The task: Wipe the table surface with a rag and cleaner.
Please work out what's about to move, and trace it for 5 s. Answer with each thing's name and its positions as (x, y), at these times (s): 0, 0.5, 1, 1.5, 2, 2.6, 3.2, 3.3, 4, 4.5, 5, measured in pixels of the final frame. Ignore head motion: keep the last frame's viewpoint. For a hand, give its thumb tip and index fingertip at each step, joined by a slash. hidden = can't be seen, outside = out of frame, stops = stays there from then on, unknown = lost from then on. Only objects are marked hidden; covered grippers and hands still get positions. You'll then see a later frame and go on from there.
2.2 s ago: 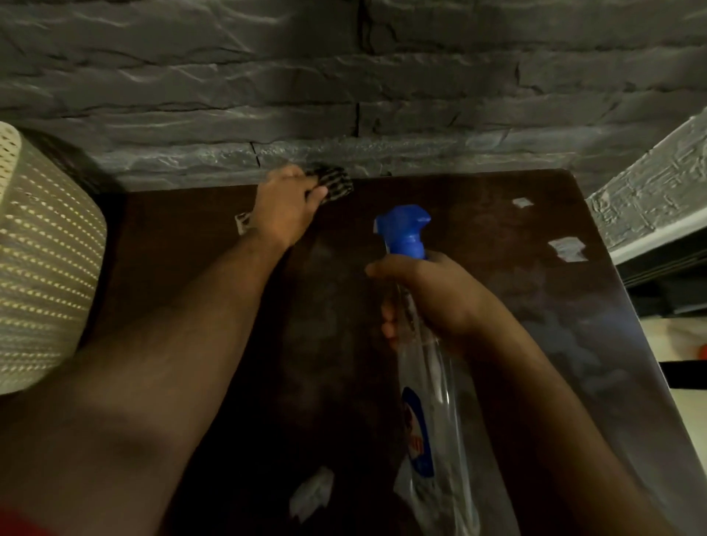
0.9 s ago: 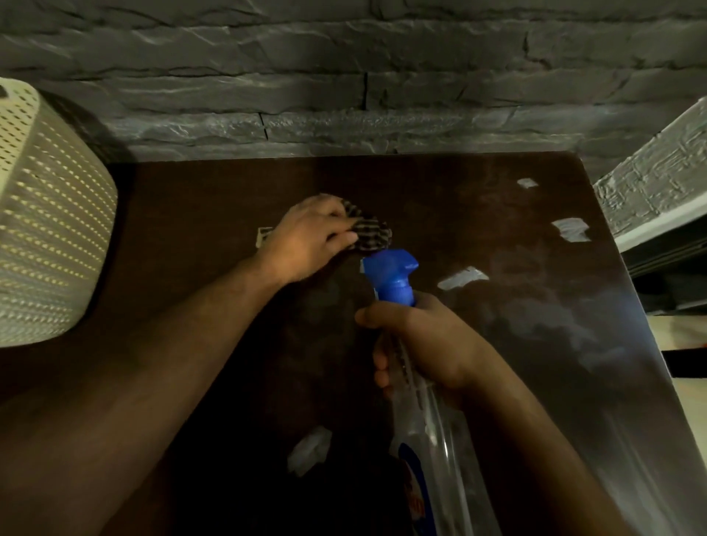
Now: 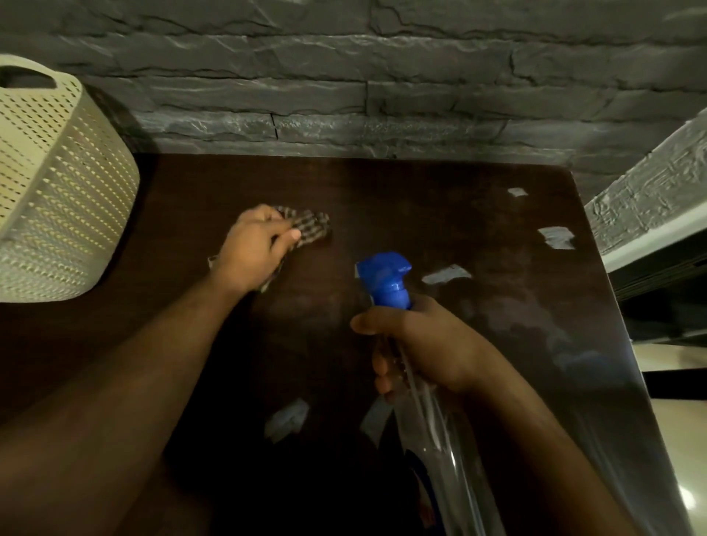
checkered rag: (303, 224) (318, 223) (335, 257) (324, 252) (309, 301) (332, 385) (336, 473) (284, 362) (361, 438) (350, 509) (314, 471)
clear spray bottle with blue nozzle: (424, 422) (430, 452) (429, 492) outside outside outside outside outside outside outside outside
left hand: (300, 229)/(296, 228) (312, 229)/(304, 228) (335, 282)/(329, 279) (313, 256)/(310, 250) (308, 308)/(302, 301) (334, 446)/(328, 424) (308, 469)/(302, 447) (278, 381)/(270, 371) (352, 470)/(341, 457) outside/(351, 525) (309, 503)/(306, 461)
right hand: (355, 325)/(365, 335) (358, 352)/(368, 360) (354, 387)/(366, 394) (322, 479)/(340, 482) (331, 528)/(349, 521) outside outside outside outside outside outside

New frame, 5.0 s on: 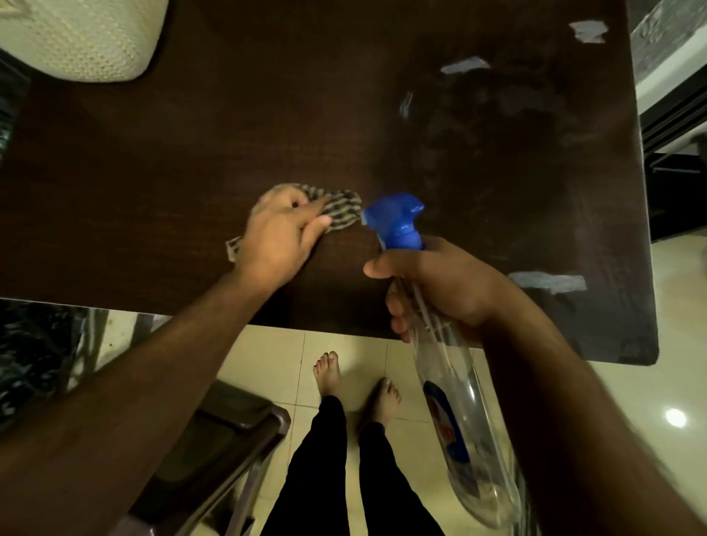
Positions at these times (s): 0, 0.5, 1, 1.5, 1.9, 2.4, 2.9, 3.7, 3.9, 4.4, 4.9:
checkered rag: (335, 208) (378, 298) (383, 241) (390, 103) (394, 73) outside outside outside outside outside (515, 7)
clear spray bottle with blue nozzle: (442, 356) (435, 336) (473, 319) (473, 261) (474, 211) (474, 106) (491, 37) (533, 42) (542, 47) (537, 70) (532, 114)
left hand: (330, 222)/(328, 208) (382, 330)/(386, 309) (374, 230)/(375, 226) (378, 91)/(370, 105) (384, 65)/(373, 73) outside outside outside outside outside outside
right hand: (366, 268)/(369, 264) (361, 243)/(372, 252) (417, 221)/(423, 226) (426, 164)/(425, 171) (434, 116)/(433, 127) (437, 17)/(440, 42) outside outside outside (502, 1)/(502, 16) (497, 50)/(502, 66)

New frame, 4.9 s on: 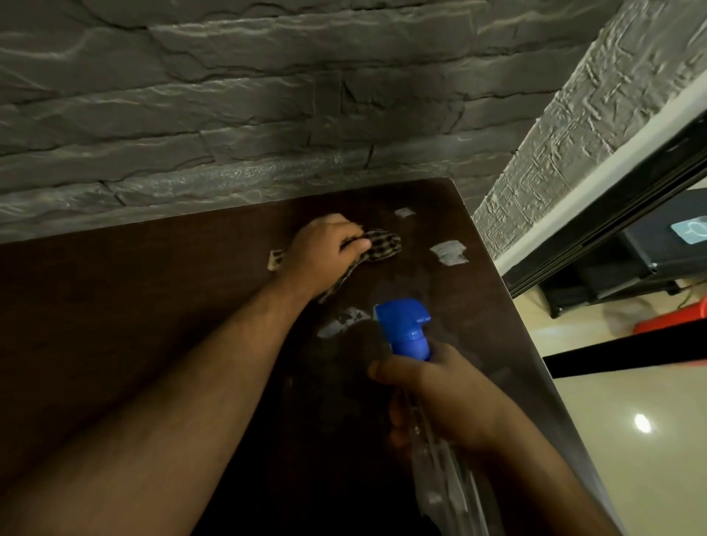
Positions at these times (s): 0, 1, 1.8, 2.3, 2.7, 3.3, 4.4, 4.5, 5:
checkered rag: (374, 244) (382, 314) (307, 316) (292, 354) (325, 475) outside outside outside outside
clear spray bottle with blue nozzle: (439, 466) outside outside outside outside outside outside outside outside
left hand: (366, 241)/(360, 234) (371, 320)/(362, 315) (291, 315)/(281, 318) (289, 355)/(277, 356) (310, 477)/(297, 459) outside/(287, 516) outside outside outside
right hand: (370, 374)/(382, 374) (386, 445)/(396, 443) (406, 534)/(413, 514) outside outside outside outside outside outside

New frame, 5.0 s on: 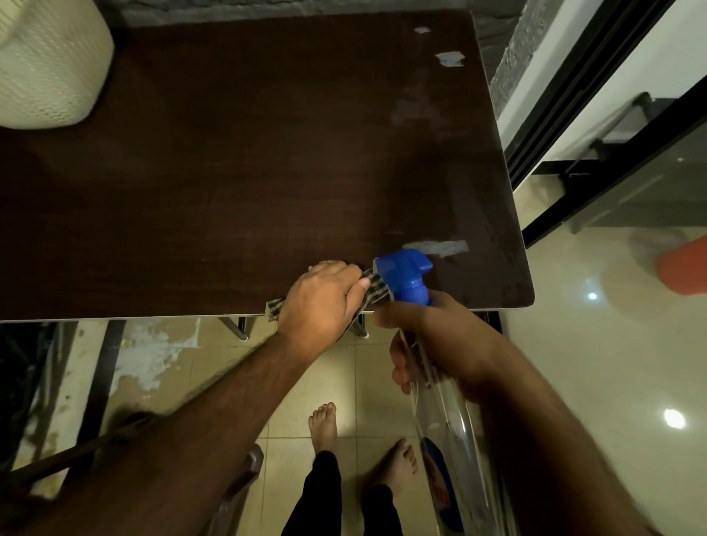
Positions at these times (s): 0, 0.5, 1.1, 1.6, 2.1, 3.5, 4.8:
checkered rag: (372, 286) (374, 328) (377, 136) (389, 49) (394, 1) (428, 25) (463, 31)
clear spray bottle with blue nozzle: (442, 411) (463, 392) (466, 270) (461, 162) (453, 69) (502, 55) (521, 71)
left hand: (360, 276)/(355, 288) (363, 294)/(349, 312) (366, 126)/(358, 140) (378, 38)/(371, 56) outside/(377, 11) (417, 11)/(409, 19) (462, 15)/(458, 17)
right hand: (373, 315)/(379, 313) (405, 299)/(409, 297) (419, 187)/(422, 192) (427, 95)/(428, 104) (425, 14)/(432, 27) (468, 8)/(469, 13) (488, 26)/(491, 32)

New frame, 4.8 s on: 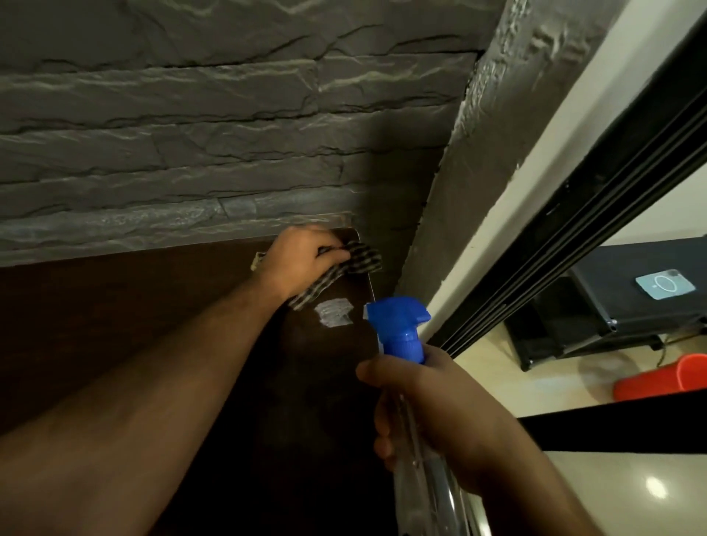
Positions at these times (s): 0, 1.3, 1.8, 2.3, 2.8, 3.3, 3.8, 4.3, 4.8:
checkered rag: (349, 263) (357, 257) (341, 263) (301, 306) (372, 357) (341, 287) (311, 350) (304, 370) (322, 480)
clear spray bottle with blue nozzle: (423, 475) (375, 519) outside outside outside outside outside outside outside
left hand: (344, 249)/(341, 244) (360, 265)/(357, 265) (333, 257)/(327, 256) (303, 293)/(294, 291) (364, 361)/(357, 355) (335, 285)/(326, 280) (300, 335)/(297, 338) (303, 362)/(293, 365) (315, 473)/(300, 474)
right hand: (358, 372)/(369, 358) (311, 394)/(330, 383) (306, 437)/(329, 424) (304, 474)/(325, 465) (307, 494)/(328, 478) (314, 514)/(335, 492) outside outside outside

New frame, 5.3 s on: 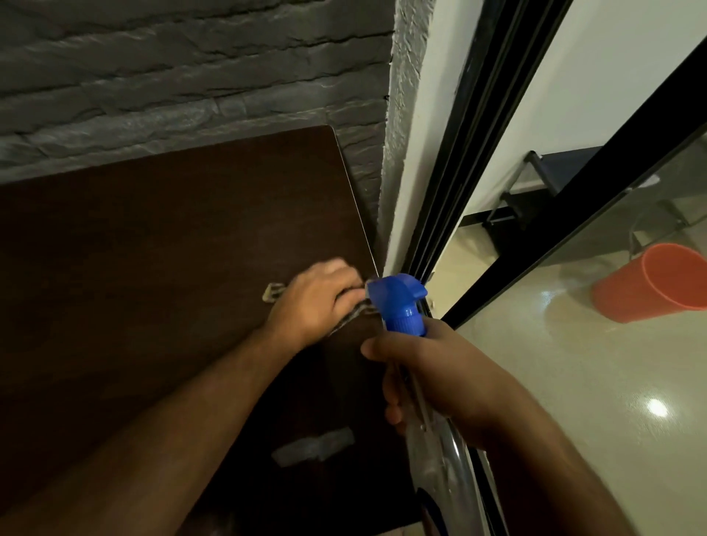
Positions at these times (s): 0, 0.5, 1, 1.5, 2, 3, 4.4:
checkered rag: (358, 311) (336, 242) (318, 276) (304, 337) (387, 336) (397, 477) outside
clear spray bottle with blue nozzle: (436, 451) (416, 527) outside outside outside outside outside
left hand: (357, 292)/(352, 294) (328, 233)/(321, 239) (320, 267)/(312, 269) (294, 330)/(287, 331) (381, 322)/(374, 320) (392, 465)/(384, 457) outside
right hand: (364, 349)/(370, 349) (347, 414)/(358, 409) (350, 435)/(365, 428) (356, 457)/(364, 442) (373, 512)/(383, 495) outside outside

